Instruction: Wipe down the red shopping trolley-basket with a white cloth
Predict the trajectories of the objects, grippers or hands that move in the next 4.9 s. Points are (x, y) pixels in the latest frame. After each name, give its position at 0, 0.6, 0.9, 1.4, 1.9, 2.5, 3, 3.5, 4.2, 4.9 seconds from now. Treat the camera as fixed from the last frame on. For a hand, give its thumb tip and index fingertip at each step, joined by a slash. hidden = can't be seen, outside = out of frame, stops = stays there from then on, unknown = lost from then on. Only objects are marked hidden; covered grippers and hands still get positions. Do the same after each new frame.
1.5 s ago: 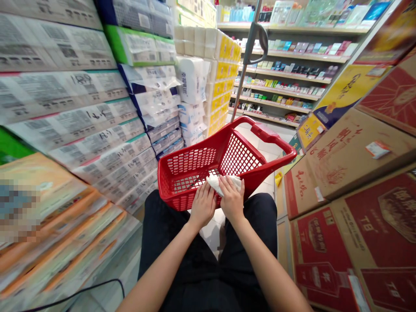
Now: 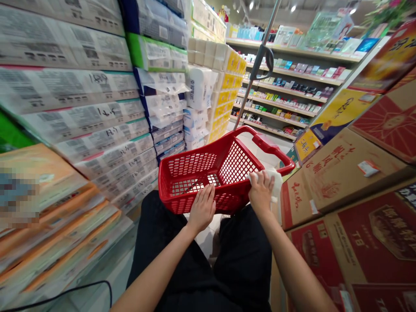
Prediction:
white cloth: (269, 180) (273, 177) (238, 188) (269, 177) (231, 187) (231, 189) (269, 178) (240, 184) (232, 186) (227, 188)
right hand: (254, 184)/(249, 174) (269, 187)/(258, 172) (229, 195)/(222, 181) (266, 186)/(256, 173) (226, 196)/(217, 185) (225, 197)/(218, 183) (265, 186)/(259, 172) (240, 194)/(231, 181) (233, 196)/(222, 184) (222, 197)/(215, 184)

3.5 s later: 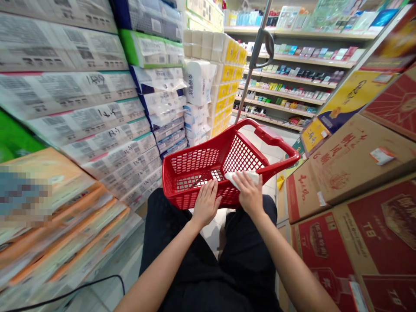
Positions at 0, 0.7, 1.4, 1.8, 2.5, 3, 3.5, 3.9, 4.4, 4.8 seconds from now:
white cloth: (242, 178) (235, 181) (230, 183) (271, 171) (277, 170) (233, 181) (243, 179) (250, 174) (231, 183) (271, 170)
right hand: (243, 188)/(233, 176) (235, 190)/(225, 179) (225, 192)/(217, 179) (266, 180)/(259, 166) (272, 179)/(265, 165) (227, 189)/(221, 178) (234, 185)/(230, 174) (249, 182)/(242, 172) (220, 190)/(215, 179) (265, 178)/(260, 166)

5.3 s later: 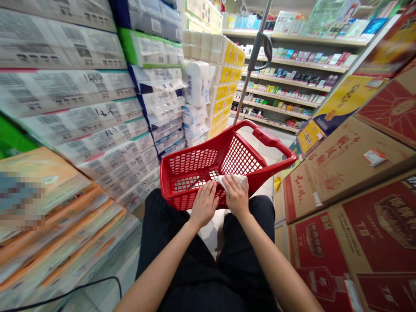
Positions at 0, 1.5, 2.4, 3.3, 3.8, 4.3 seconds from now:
white cloth: (232, 181) (288, 179) (271, 181) (300, 174) (278, 178) (266, 183)
left hand: (217, 198)/(217, 182) (254, 197)/(252, 180) (252, 197)/(253, 181) (252, 197)/(253, 181) (253, 197)/(253, 181) (258, 200)/(252, 182)
right hand: (227, 190)/(220, 178) (272, 182)/(267, 171) (268, 190)/(259, 178) (294, 179)/(285, 166) (274, 188)/(265, 176) (255, 193)/(249, 178)

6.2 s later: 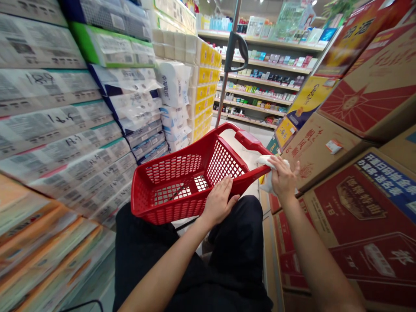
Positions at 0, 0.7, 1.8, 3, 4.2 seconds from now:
white cloth: (272, 169) (271, 169) (249, 178) (273, 167) (248, 180)
right hand: (274, 168)/(266, 161) (270, 171)/(262, 165) (241, 186)/(234, 174) (277, 168)/(269, 162) (238, 189)/(230, 178)

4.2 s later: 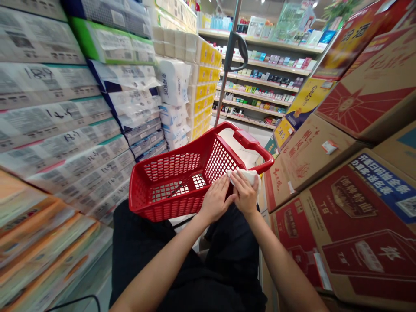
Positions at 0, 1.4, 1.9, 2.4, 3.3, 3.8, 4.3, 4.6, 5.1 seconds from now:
white cloth: (245, 178) (246, 178) (271, 166) (266, 167) (272, 167) (249, 173) (256, 173) (250, 173) (248, 179)
right hand: (235, 187)/(228, 176) (237, 185)/(229, 174) (264, 170)/(257, 162) (264, 172)/(256, 164) (271, 168)/(263, 160) (248, 182)/(239, 173) (245, 180)/(238, 169) (250, 183)/(241, 173) (236, 184)/(229, 173)

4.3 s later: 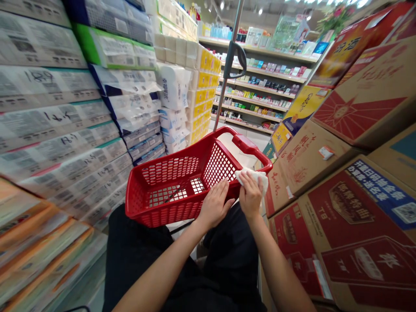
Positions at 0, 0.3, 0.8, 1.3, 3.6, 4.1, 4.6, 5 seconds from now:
red shopping trolley-basket: (198, 178) (198, 178) (197, 178) (199, 178) (207, 161) (209, 159) (210, 157) (211, 156)
white cloth: (254, 179) (248, 178) (246, 184) (266, 171) (186, 172) (201, 180) (203, 183) (204, 186)
left hand: (234, 200)/(230, 182) (234, 200)/(230, 182) (234, 201)/(231, 182) (234, 200)/(231, 182) (182, 152)/(190, 148) (199, 175)/(195, 167) (200, 171)/(195, 168) (197, 166)/(198, 162)
right hand: (243, 185)/(236, 174) (248, 188)/(239, 178) (235, 190)/(227, 178) (265, 169)/(258, 168) (187, 181)/(182, 170) unknown

